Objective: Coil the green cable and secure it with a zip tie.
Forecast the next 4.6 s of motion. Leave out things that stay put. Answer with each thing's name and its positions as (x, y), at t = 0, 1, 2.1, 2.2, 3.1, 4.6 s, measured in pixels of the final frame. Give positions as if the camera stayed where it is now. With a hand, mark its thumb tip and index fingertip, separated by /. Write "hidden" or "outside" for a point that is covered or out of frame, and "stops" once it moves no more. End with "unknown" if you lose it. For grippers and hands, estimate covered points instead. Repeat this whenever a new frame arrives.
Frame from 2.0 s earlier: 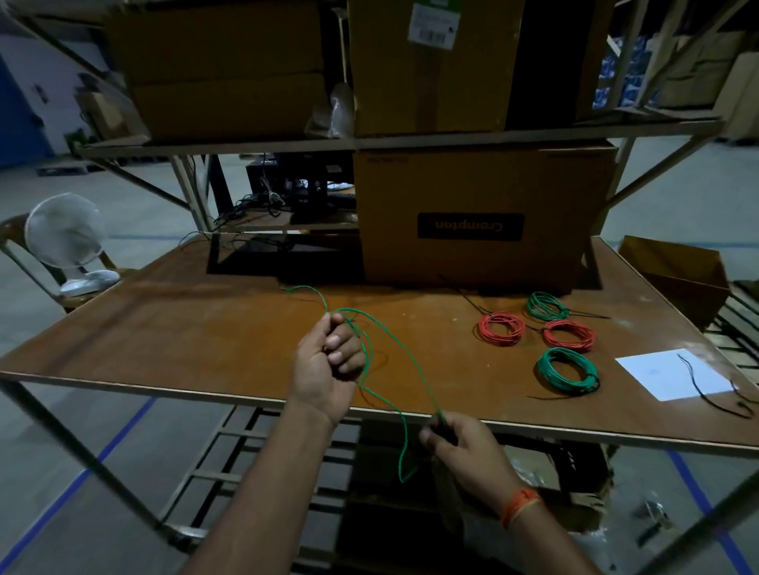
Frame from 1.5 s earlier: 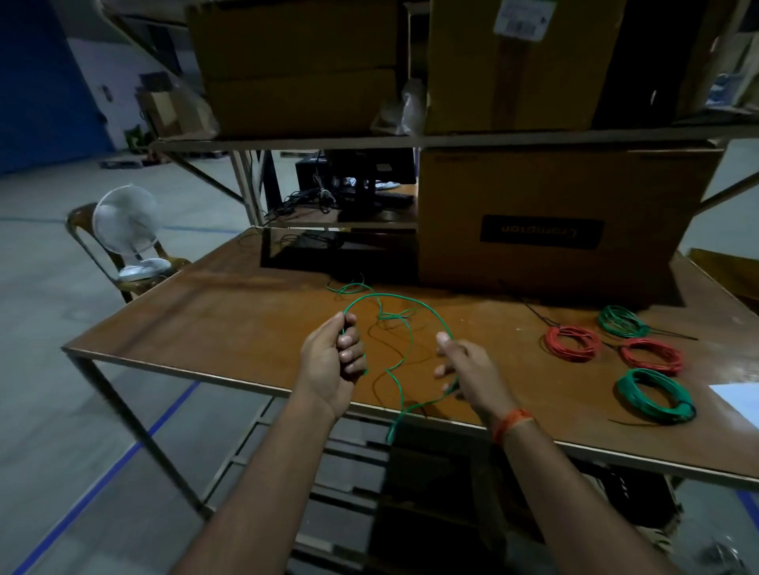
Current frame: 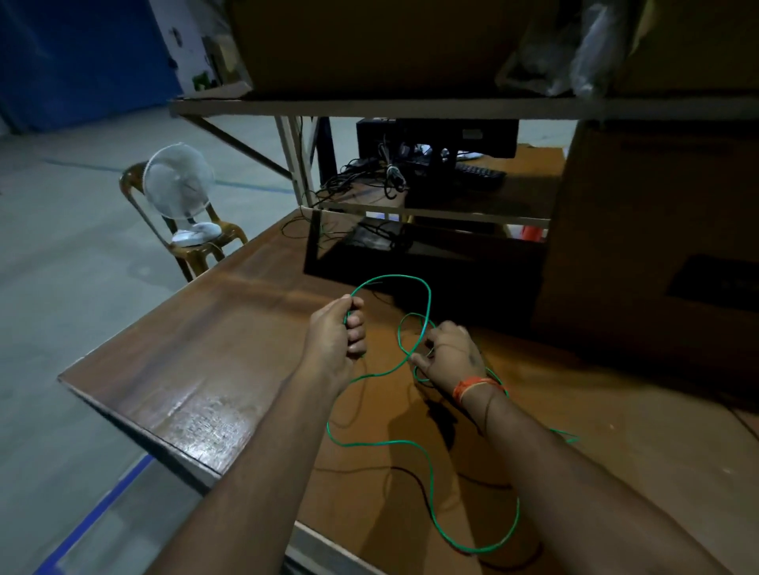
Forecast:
green cable: (415, 351) outside outside outside outside hidden
left hand: (350, 302)/(359, 306) outside outside outside outside unknown
right hand: (409, 355)/(425, 348) outside outside outside outside unknown

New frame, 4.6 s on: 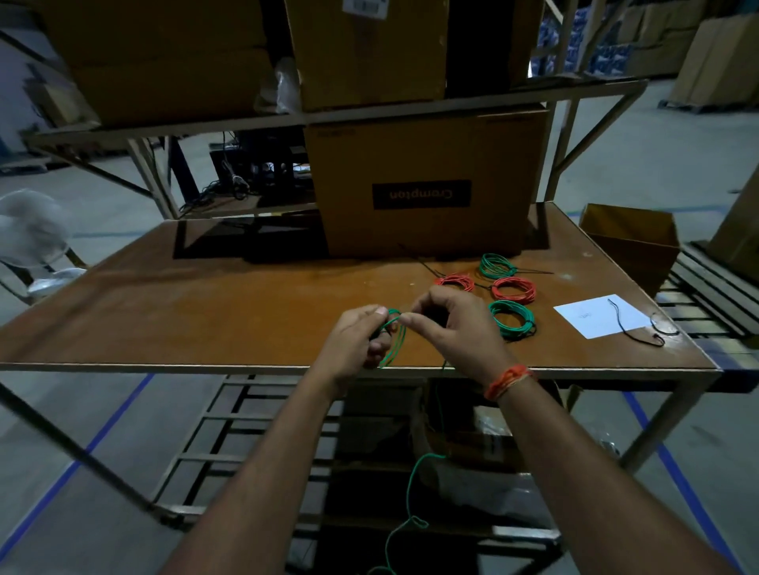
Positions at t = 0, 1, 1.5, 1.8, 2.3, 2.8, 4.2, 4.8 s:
green cable: (394, 337) (357, 352) (301, 290) (331, 338) (362, 353) (288, 315) (286, 346) (264, 327)
left hand: (384, 308)/(393, 329) (341, 307)/(348, 339) (258, 259)/(273, 265) (315, 281)/(335, 299) (352, 313)/(347, 338) (261, 287)/(277, 298) (275, 306)/(291, 324) (240, 302)/(258, 312)
right hand: (402, 317)/(412, 318) (374, 331)/(355, 325) (377, 364)/(376, 354) (361, 343)/(351, 336) (367, 328)/(369, 324) (358, 373)/(356, 372) (330, 367)/(336, 369) (328, 408)/(328, 406)

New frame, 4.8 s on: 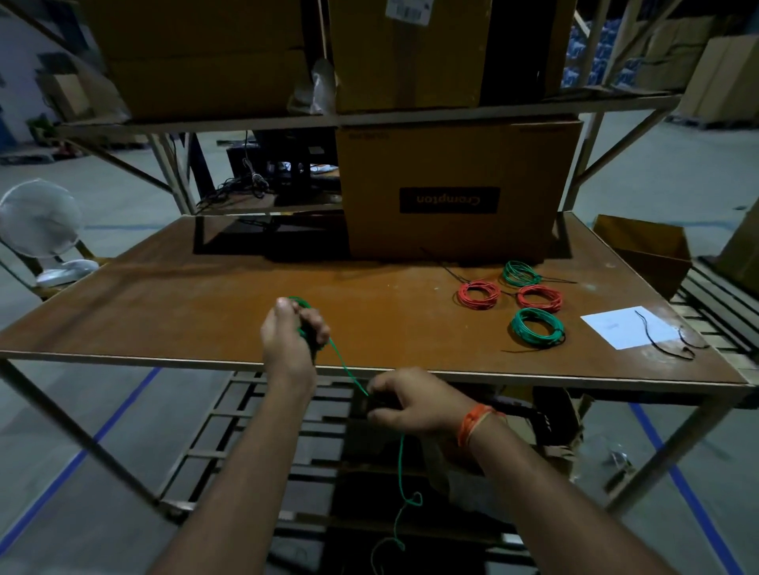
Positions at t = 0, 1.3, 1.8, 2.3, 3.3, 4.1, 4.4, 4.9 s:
green cable: (308, 326) (366, 301) (365, 299) (395, 342) (394, 363) (369, 365) (372, 361) (359, 372)
left hand: (284, 300)/(303, 311) (332, 267)/(333, 285) (332, 262)/(336, 280) (375, 306)/(383, 325) (369, 313)/(383, 346) (345, 328)/(352, 348) (341, 328)/(354, 348) (330, 341)/(346, 354)
right hand: (371, 409)/(369, 407) (442, 380)/(448, 376) (433, 387)/(416, 375) (404, 323)/(391, 322) (408, 318)/(409, 327) (387, 329)/(382, 343) (363, 346)/(364, 341) (365, 353)/(359, 337)

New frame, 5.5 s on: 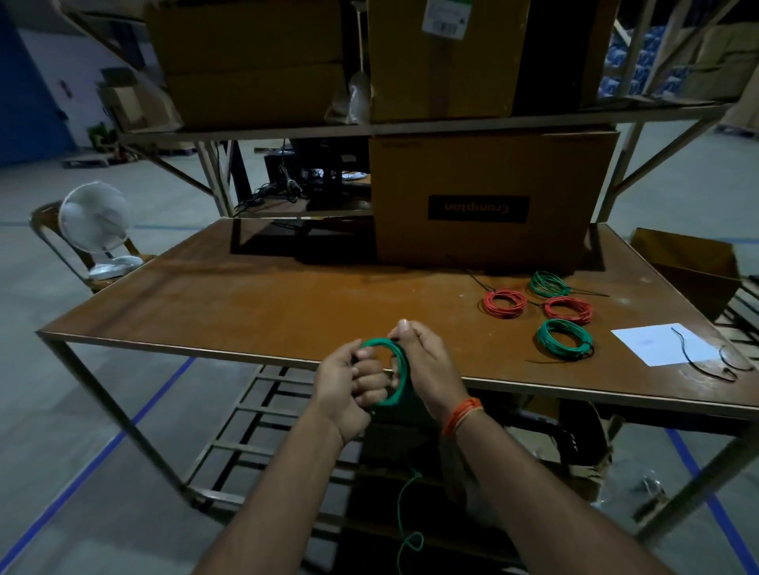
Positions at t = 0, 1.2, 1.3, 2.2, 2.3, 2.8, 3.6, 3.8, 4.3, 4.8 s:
green cable: (385, 370) (397, 355) (392, 357) (392, 377) (377, 363) (362, 348) (410, 343) (426, 370) (401, 360) (333, 334)
left hand: (360, 340)/(361, 357) (371, 330)/(380, 343) (362, 331)/(368, 342) (367, 339)/(373, 360) (348, 334)/(350, 347) (350, 322)/(366, 345) (398, 317)/(405, 336) (410, 334)/(419, 359) (376, 325)/(390, 344) (298, 320)/(311, 326)
right hand: (399, 320)/(389, 344) (409, 335)/(403, 333) (406, 337)/(401, 340) (408, 348)/(409, 347) (408, 364)/(407, 362) (383, 393)/(378, 392) (427, 399)/(429, 401) (432, 348)/(437, 345) (411, 342)/(402, 327) (410, 373)/(407, 366)

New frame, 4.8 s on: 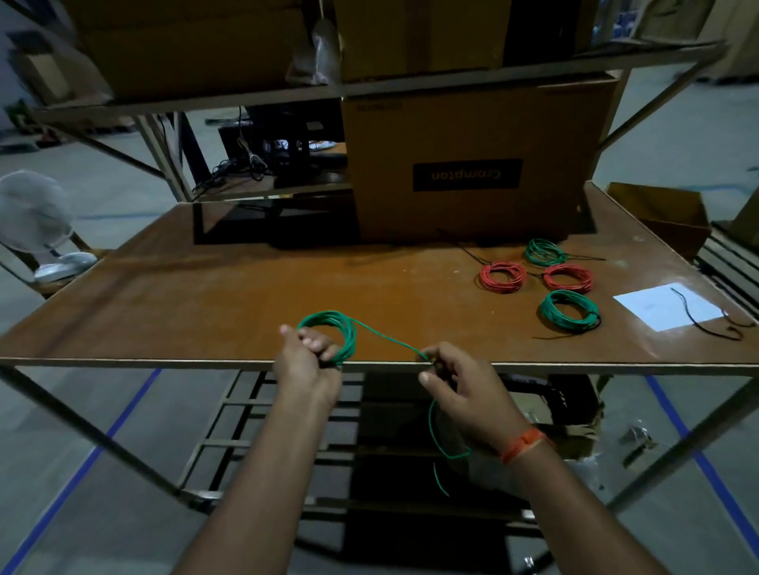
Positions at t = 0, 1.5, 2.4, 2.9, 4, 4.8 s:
green cable: (330, 337) (423, 359) (417, 360) (415, 356) (403, 361) (336, 345)
left hand: (286, 323)/(303, 330) (392, 319)/(403, 343) (393, 331)/(417, 346) (386, 330)/(412, 343) (373, 327)/(382, 349) (303, 325)/(315, 335)
right hand: (422, 372)/(417, 365) (427, 340)/(419, 326) (435, 324)/(418, 323) (431, 322)/(415, 320) (412, 335)/(400, 331) (456, 376)/(444, 373)

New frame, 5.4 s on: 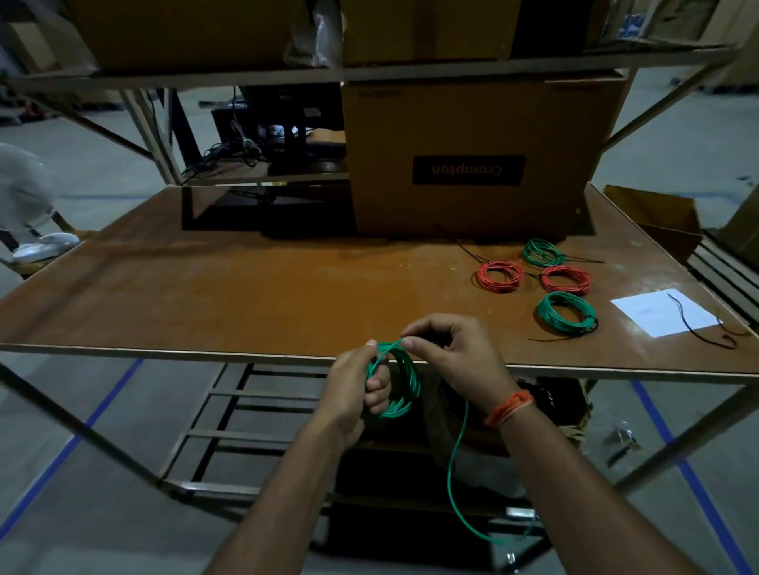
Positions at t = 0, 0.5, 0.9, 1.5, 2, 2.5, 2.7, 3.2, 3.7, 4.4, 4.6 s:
green cable: (395, 379) (398, 372) (395, 365) (388, 363) (391, 366) (366, 361) (386, 366) (387, 354) (328, 343) (388, 384) (375, 365)
left hand: (374, 342)/(382, 359) (373, 328)/(380, 353) (379, 331)/(400, 350) (358, 331)/(390, 350) (364, 326)/(379, 351) (329, 328)/(342, 349) (347, 329)/(360, 353) (354, 324)/(384, 342) (289, 325)/(306, 333) (362, 338)/(376, 369) (343, 329)/(352, 352)
right hand: (405, 340)/(403, 338) (400, 339)/(395, 338) (412, 333)/(399, 328) (410, 333)/(396, 332) (405, 334)/(392, 328) (396, 355)/(396, 338) (396, 350)/(387, 331) (404, 340)/(390, 326) (413, 408)/(392, 389) (424, 326)/(421, 319) (420, 353)/(420, 353)

